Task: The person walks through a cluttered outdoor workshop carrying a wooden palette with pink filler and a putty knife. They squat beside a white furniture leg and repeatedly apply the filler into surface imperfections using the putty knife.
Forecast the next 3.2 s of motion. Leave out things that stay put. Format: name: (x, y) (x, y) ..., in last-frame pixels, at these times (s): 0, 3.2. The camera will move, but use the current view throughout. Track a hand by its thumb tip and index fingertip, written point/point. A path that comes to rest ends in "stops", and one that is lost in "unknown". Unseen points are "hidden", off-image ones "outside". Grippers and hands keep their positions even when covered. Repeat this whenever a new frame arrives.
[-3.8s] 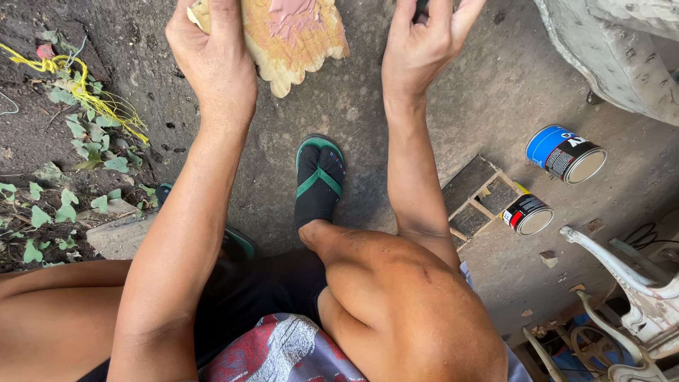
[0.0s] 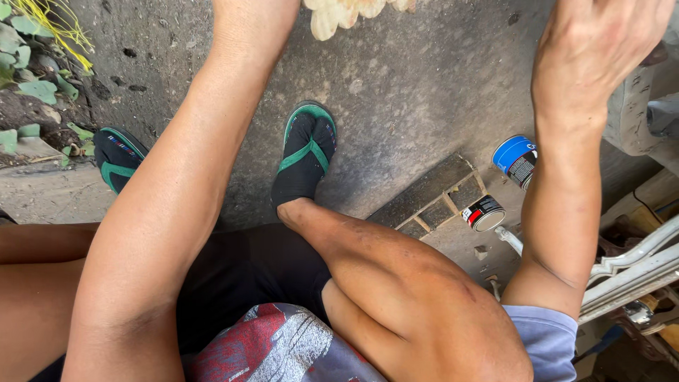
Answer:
scalloped wooden palette with pink filler: (348, 8) outside
left hand: (316, 19)/outside outside
right hand: (590, 5)/(582, 1) (451, 42)/(460, 16)

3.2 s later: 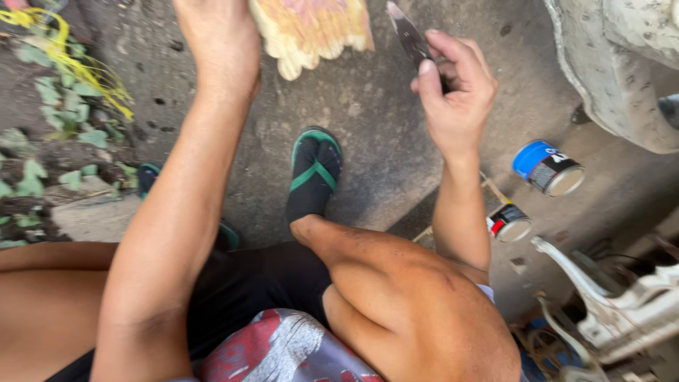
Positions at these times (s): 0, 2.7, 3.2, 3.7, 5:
metal putty knife: (417, 47) hidden (562, 18) hidden hidden
right hand: (428, 65)/(431, 42) (548, 21)/outside (545, 28)/outside (526, 27)/outside (454, 0)/outside

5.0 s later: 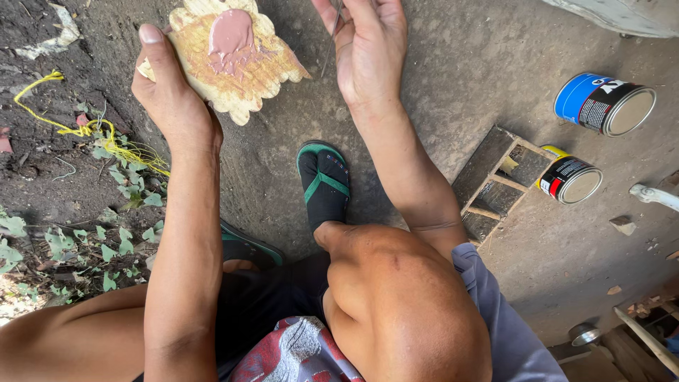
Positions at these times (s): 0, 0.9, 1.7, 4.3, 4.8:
scalloped wooden palette with pink filler: (228, 57) (224, 49) (228, 43) (237, 60) (235, 57)
metal putty knife: hidden (294, 69) (305, 48) hidden hidden
left hand: (142, 37)/(189, 39) (133, 32)/(175, 16) (142, 34)/(183, 18) (150, 47)/(184, 53) (147, 44)/(182, 48)
right hand: outside (325, 97)/(310, 71) (322, 73)/(317, 47) unknown

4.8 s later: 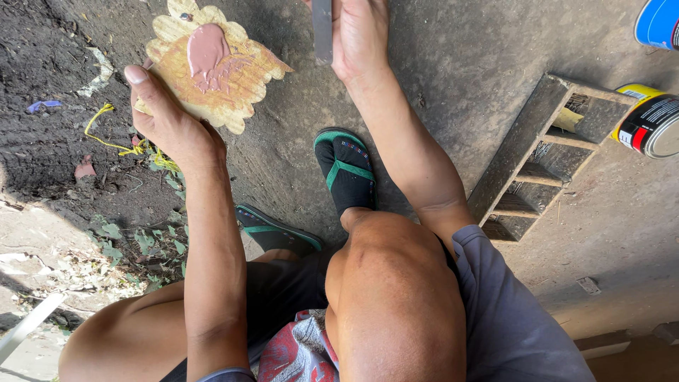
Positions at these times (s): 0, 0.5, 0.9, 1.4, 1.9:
scalloped wooden palette with pink filler: (214, 69) (211, 67) (199, 62) (243, 48) (251, 47)
metal putty knife: hidden (325, 21) outside outside outside
left hand: (127, 79)/(166, 71) (128, 81)/(169, 63) (120, 68)/(161, 62) (180, 47)/(200, 60) (196, 52)/(210, 63)

